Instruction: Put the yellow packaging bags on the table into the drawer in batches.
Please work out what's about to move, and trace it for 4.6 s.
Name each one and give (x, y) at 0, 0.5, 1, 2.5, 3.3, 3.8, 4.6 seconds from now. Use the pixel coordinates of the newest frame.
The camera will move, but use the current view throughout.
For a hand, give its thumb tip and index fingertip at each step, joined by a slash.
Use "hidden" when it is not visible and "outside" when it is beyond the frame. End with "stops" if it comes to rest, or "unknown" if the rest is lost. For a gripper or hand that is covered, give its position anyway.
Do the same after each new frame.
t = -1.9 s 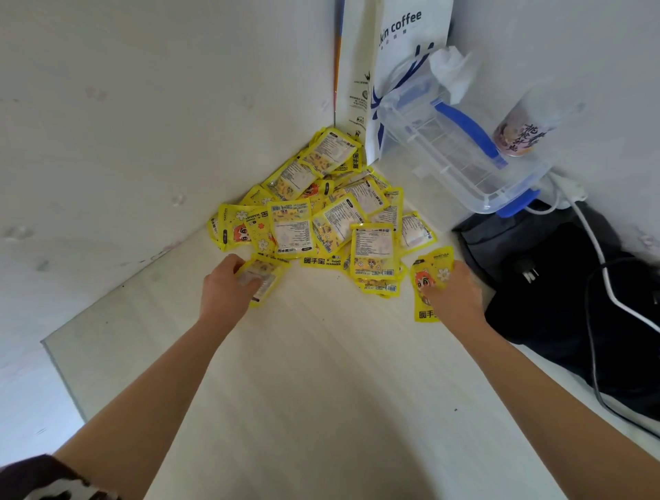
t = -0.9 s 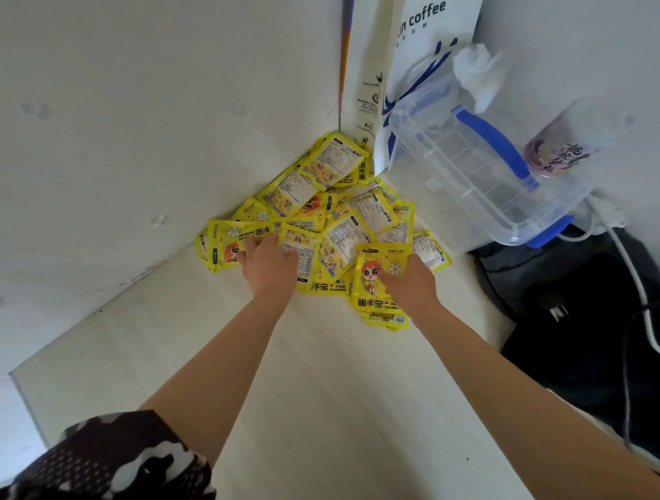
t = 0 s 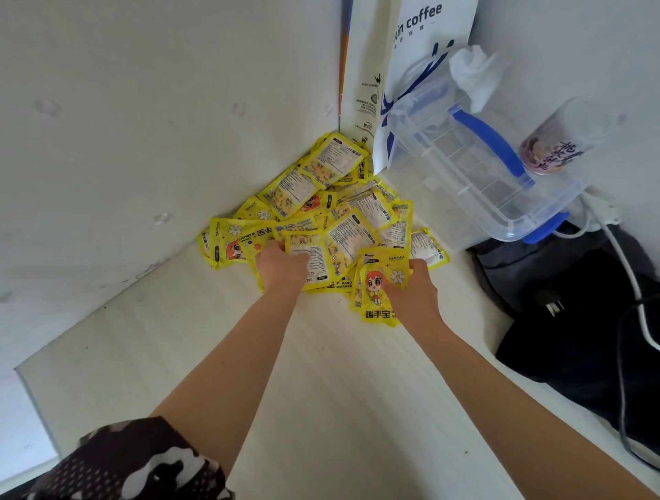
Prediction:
stack of yellow packets, label side up: (307, 259) (269, 278) (275, 273) (270, 499) outside outside outside
stack of yellow packets, cartoon side up: (384, 286) (388, 307) (388, 309) outside outside outside outside
left hand: (305, 253)/(295, 250) (269, 275)/(255, 266) (277, 271)/(263, 265) outside outside outside outside
right hand: (383, 274)/(399, 263) (386, 297)/(399, 294) (385, 298)/(399, 293) outside outside outside outside

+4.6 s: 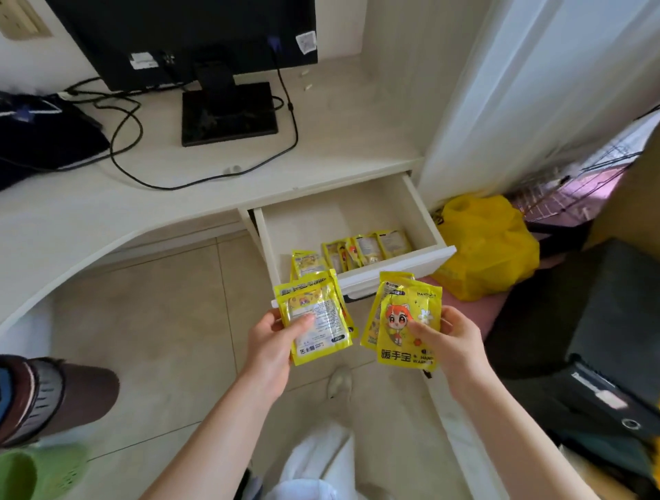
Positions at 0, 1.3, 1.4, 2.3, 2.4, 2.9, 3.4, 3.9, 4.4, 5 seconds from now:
stack of yellow packets, label side up: (315, 316) (343, 221) (341, 225) (333, 226) (333, 226) (333, 226) (333, 226) (333, 226) hidden hidden
stack of yellow packets, cartoon side up: (406, 323) (384, 212) (381, 211) (371, 222) (371, 222) (371, 222) (371, 222) hidden hidden hidden
left hand: (315, 322)/(305, 311) (349, 209)/(337, 219) (345, 215)/(329, 224) (342, 228)/(334, 223) (339, 233)/(333, 228) (267, 314)/(260, 303) (124, 477)/(113, 461) outside outside outside
right hand: (408, 323)/(416, 314) (382, 204)/(387, 201) (377, 203)/(383, 199) (388, 218)/(386, 209) (387, 219)/(383, 208) (327, 246)/(315, 229) (188, 376)/(177, 355) (23, 435)/(14, 410) outside outside

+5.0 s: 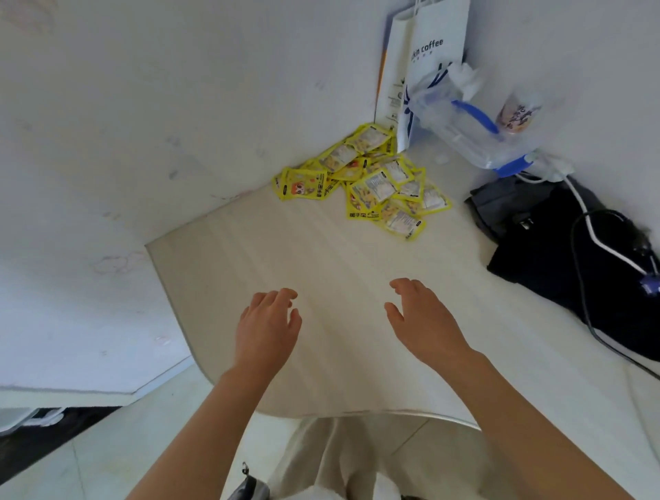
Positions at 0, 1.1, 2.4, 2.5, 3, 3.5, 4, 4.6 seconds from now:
bunch of yellow packets, cartoon side up: (303, 185) (306, 181) (298, 208) (296, 209) (307, 191) (321, 197) (314, 210) (297, 203)
bunch of yellow packets, label side up: (402, 223) (399, 222) (384, 213) (377, 206) (369, 205) (374, 211) (379, 221) (373, 216)
fanned bundle of yellow packets: (374, 189) (374, 189) (374, 189) (374, 189) (390, 170) (392, 174) stops
left hand: (293, 307)/(293, 293) (303, 190)/(307, 179) (299, 207)/(298, 187) (300, 209)/(296, 189) (306, 188)/(312, 178) (321, 201)/(316, 187) (315, 212)/(309, 197) (292, 198)/(293, 184)
right hand: (389, 300)/(392, 281) (399, 207)/(407, 203) (385, 212)/(387, 198) (385, 203)/(377, 189) (382, 196)/(362, 180) (385, 207)/(376, 192) (376, 210)/(380, 204) (370, 204)/(377, 204)

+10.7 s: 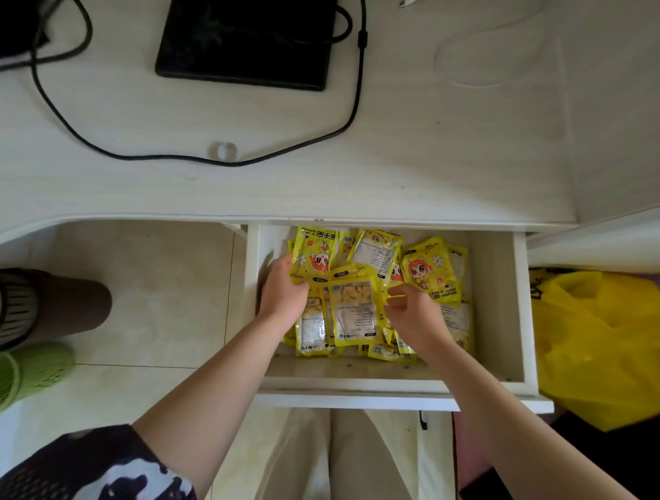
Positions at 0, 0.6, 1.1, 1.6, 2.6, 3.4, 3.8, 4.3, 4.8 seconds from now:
left hand: (301, 284)/(286, 250) (279, 364)/(283, 331) outside/(117, 468) outside outside outside outside outside outside
right hand: (390, 306)/(387, 290) (383, 365)/(375, 349) (197, 440)/(196, 412) outside outside outside outside outside outside

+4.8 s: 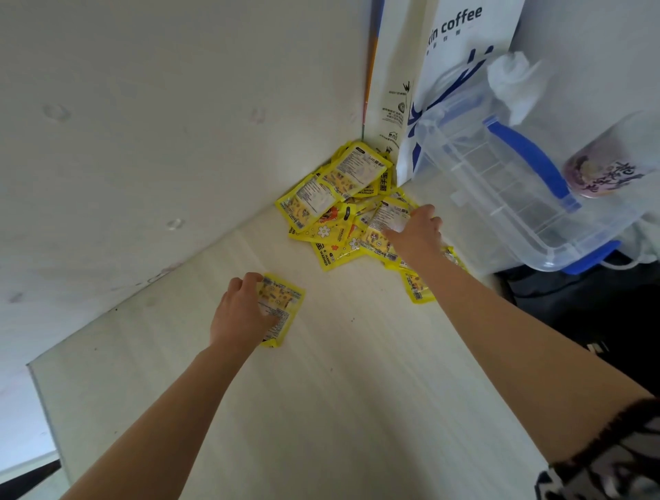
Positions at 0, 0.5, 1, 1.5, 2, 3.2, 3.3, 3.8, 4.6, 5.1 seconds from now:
bundle of yellow packets, label side up: (276, 309) (275, 314) (304, 247) (349, 174) (359, 181) (329, 259) (321, 248) (305, 218) (289, 258) (257, 386)
fanned bundle of yellow packets: (386, 225) (387, 228) (386, 236) (404, 243) (400, 243) (420, 307) (420, 302) (426, 305) (429, 352) (398, 450)
left hand: (276, 317)/(261, 278) (277, 321)/(261, 282) (310, 252)/(299, 240) (345, 182)/(342, 167) (361, 186)/(348, 168) (316, 266)/(321, 247) (310, 254)/(318, 219) (307, 220)/(297, 211) (290, 262)/(276, 258) (259, 403)/(250, 395)
right hand: (381, 229)/(418, 217) (372, 229)/(428, 218) (396, 236)/(413, 245) (420, 241)/(427, 245) (410, 237)/(421, 238) (443, 299)/(435, 282) (439, 292)/(439, 257) (427, 291)/(422, 282) (433, 333)/(450, 337) (414, 434)/(414, 437)

